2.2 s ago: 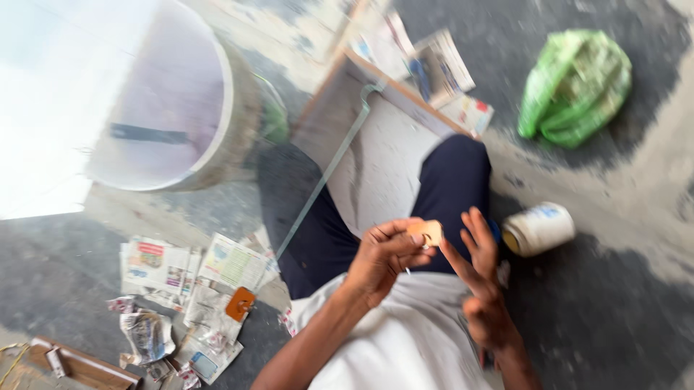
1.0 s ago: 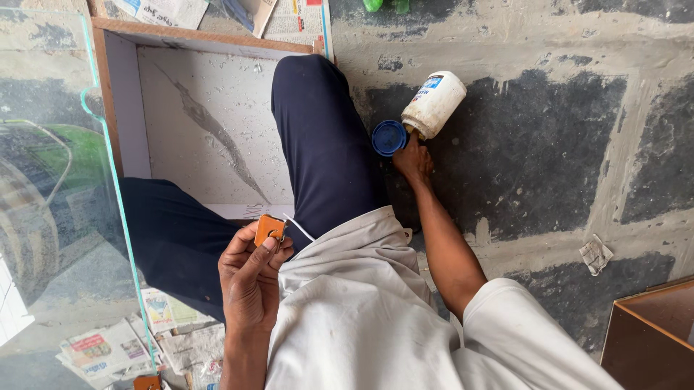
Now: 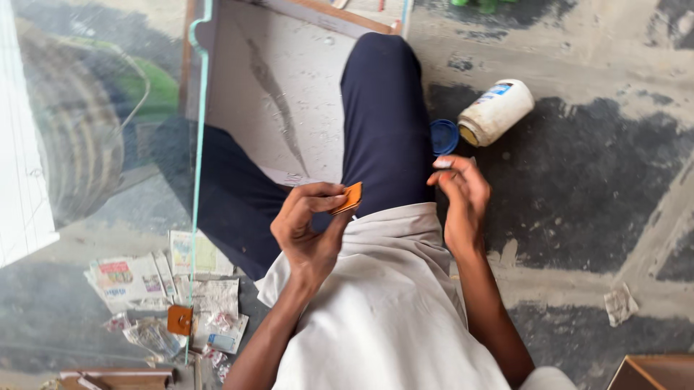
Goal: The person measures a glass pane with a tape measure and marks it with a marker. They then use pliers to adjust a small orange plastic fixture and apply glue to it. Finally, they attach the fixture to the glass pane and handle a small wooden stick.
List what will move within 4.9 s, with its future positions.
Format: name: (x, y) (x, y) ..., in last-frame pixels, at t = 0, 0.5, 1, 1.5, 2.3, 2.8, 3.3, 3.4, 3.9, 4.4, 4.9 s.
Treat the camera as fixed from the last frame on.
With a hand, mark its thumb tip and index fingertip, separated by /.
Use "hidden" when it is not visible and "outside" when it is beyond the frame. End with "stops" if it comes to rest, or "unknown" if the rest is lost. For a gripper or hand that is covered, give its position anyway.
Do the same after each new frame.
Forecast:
left hand: (353, 205)/(341, 203) (350, 200)/(335, 214) (346, 198)/(333, 213) (344, 197)/(332, 208) (348, 210)/(348, 195) (347, 211)/(349, 198) (346, 212)/(348, 198) (347, 212)/(349, 198) (347, 201)/(337, 188) (353, 204)/(344, 186) (349, 199)/(343, 184)
right hand: (442, 175)/(438, 158) (391, 247)/(366, 184) (368, 246)/(356, 184) (381, 223)/(367, 187) (387, 217)/(365, 190) (380, 217)/(353, 193) (388, 207)/(360, 191) (386, 209)/(359, 196) (382, 230)/(380, 158) (367, 254)/(368, 165) (404, 272)/(367, 189)

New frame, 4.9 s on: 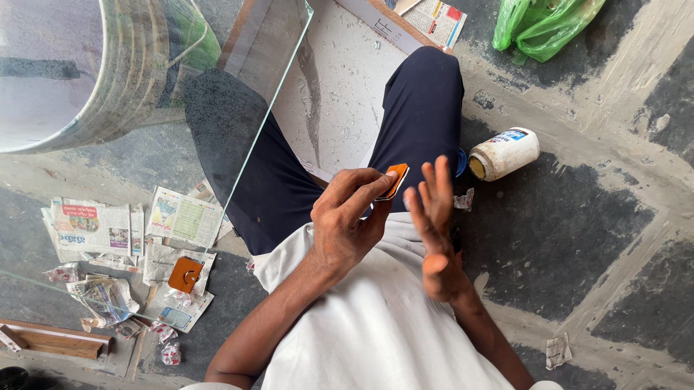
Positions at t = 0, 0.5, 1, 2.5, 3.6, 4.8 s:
left hand: (388, 191)/(393, 174) (393, 190)/(392, 170) (382, 190)/(381, 151) (386, 192)/(389, 155) (382, 190)/(376, 150) (384, 195)/(385, 155)
right hand: (439, 268)/(415, 184) (449, 243)/(448, 155) (463, 255)/(463, 145) (460, 242)/(422, 158) (483, 227)/(402, 172) (474, 222)/(401, 182)

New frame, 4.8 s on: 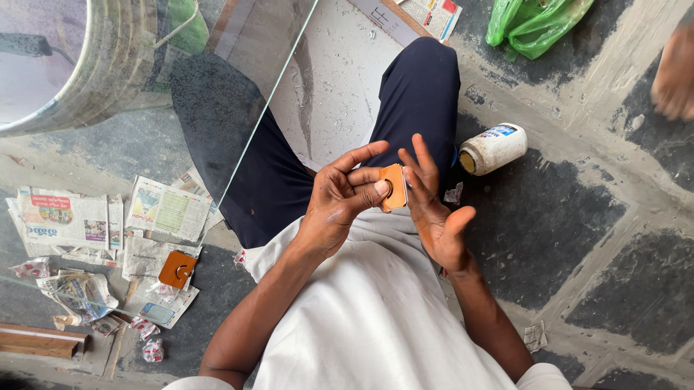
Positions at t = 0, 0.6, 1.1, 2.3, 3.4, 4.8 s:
small orange plastic fixture: (393, 186) (397, 188) (389, 177) (387, 175) (345, 56) (371, 46)
pliers with pink-red handles: (439, 226) (439, 226) hidden hidden (445, 245) (496, 186)
left hand: (386, 188)/(386, 147) (392, 188)/(377, 138) (383, 183)/(375, 157) (378, 176)/(370, 165) (342, 67)/(329, 55) (376, 56)/(373, 27)
right hand: (476, 216)/(403, 175) (492, 228)/(422, 167) (429, 248)/(414, 156) (422, 234)/(418, 167) (437, 234)/(446, 235) (477, 197)/(474, 184)

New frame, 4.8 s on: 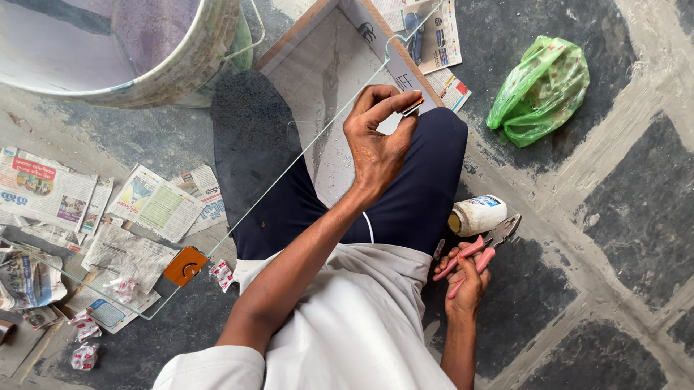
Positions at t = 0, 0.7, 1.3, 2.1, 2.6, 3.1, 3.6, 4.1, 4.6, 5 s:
small orange plastic fixture: (411, 106) (408, 131) (419, 146) (427, 157) (421, 158) (421, 159) (422, 162) (421, 163) (418, 155) (417, 154)
pliers with pink-red handles: (480, 248) (460, 236) (438, 229) (423, 225) (420, 227) (419, 226) (417, 226) (413, 227) (420, 228) (423, 226)
left hand: (413, 115)/(417, 92) (402, 127)/(414, 121) (420, 147)/(411, 109) (430, 163)/(420, 126) (424, 159)/(417, 130) (424, 159)/(417, 128) (424, 162)/(417, 133) (425, 165)/(417, 132) (413, 165)/(435, 144) (414, 177)/(437, 160)
right hand: (462, 255)/(461, 243) (454, 253)/(452, 230) (433, 255)/(432, 229) (418, 250)/(417, 223) (414, 253)/(415, 226) (410, 249)/(411, 224) (399, 246)/(407, 224) (400, 244)/(402, 224) (414, 249)/(410, 227) (416, 251)/(413, 226)

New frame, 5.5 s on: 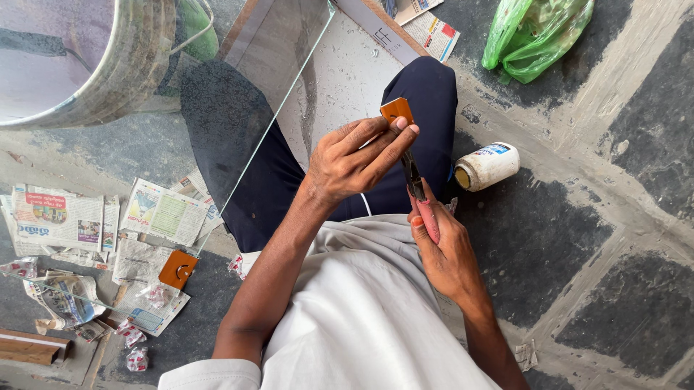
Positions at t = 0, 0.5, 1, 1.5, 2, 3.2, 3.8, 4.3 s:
small orange plastic fixture: (397, 115) (395, 118) (357, 46) (384, 74) (341, 125) (374, 53) (369, 15) (375, 20)
pliers with pink-red handles: (420, 193) (413, 193) (434, 188) (430, 173) (432, 162) (442, 169) (435, 175) (435, 174)
left hand: (399, 141)/(416, 126) (392, 142)/(408, 127) (356, 57)/(347, 44) (373, 90)/(367, 69) (338, 136)/(343, 121) (370, 65)/(361, 63) (372, 31)/(358, 28) (372, 35)/(362, 26)
right hand: (413, 215)/(418, 183) (409, 214)/(412, 181) (429, 211)/(420, 185) (425, 199)/(420, 175) (427, 177)/(424, 154) (439, 178)/(428, 159) (435, 185)/(423, 163) (435, 184)/(424, 162)

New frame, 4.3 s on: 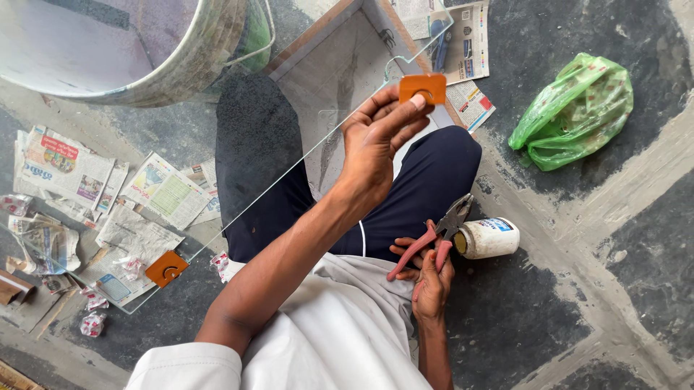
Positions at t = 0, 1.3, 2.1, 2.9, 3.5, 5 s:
small orange plastic fixture: (422, 90) (413, 76) (413, 71) (413, 73) (412, 72) (401, 67)
pliers with pink-red handles: (436, 237) (439, 234) (437, 151) (413, 133) (416, 138) (413, 121)
left hand: (415, 104)/(408, 89) (411, 92)/(402, 80) (410, 83)/(400, 76) (413, 82)/(401, 74) (413, 78)/(401, 73) (402, 61)/(387, 64)
right hand: (433, 248)/(429, 221) (435, 247)/(431, 220) (424, 170)/(423, 146) (382, 149)/(418, 117) (367, 146)/(407, 119) (365, 137)/(400, 104)

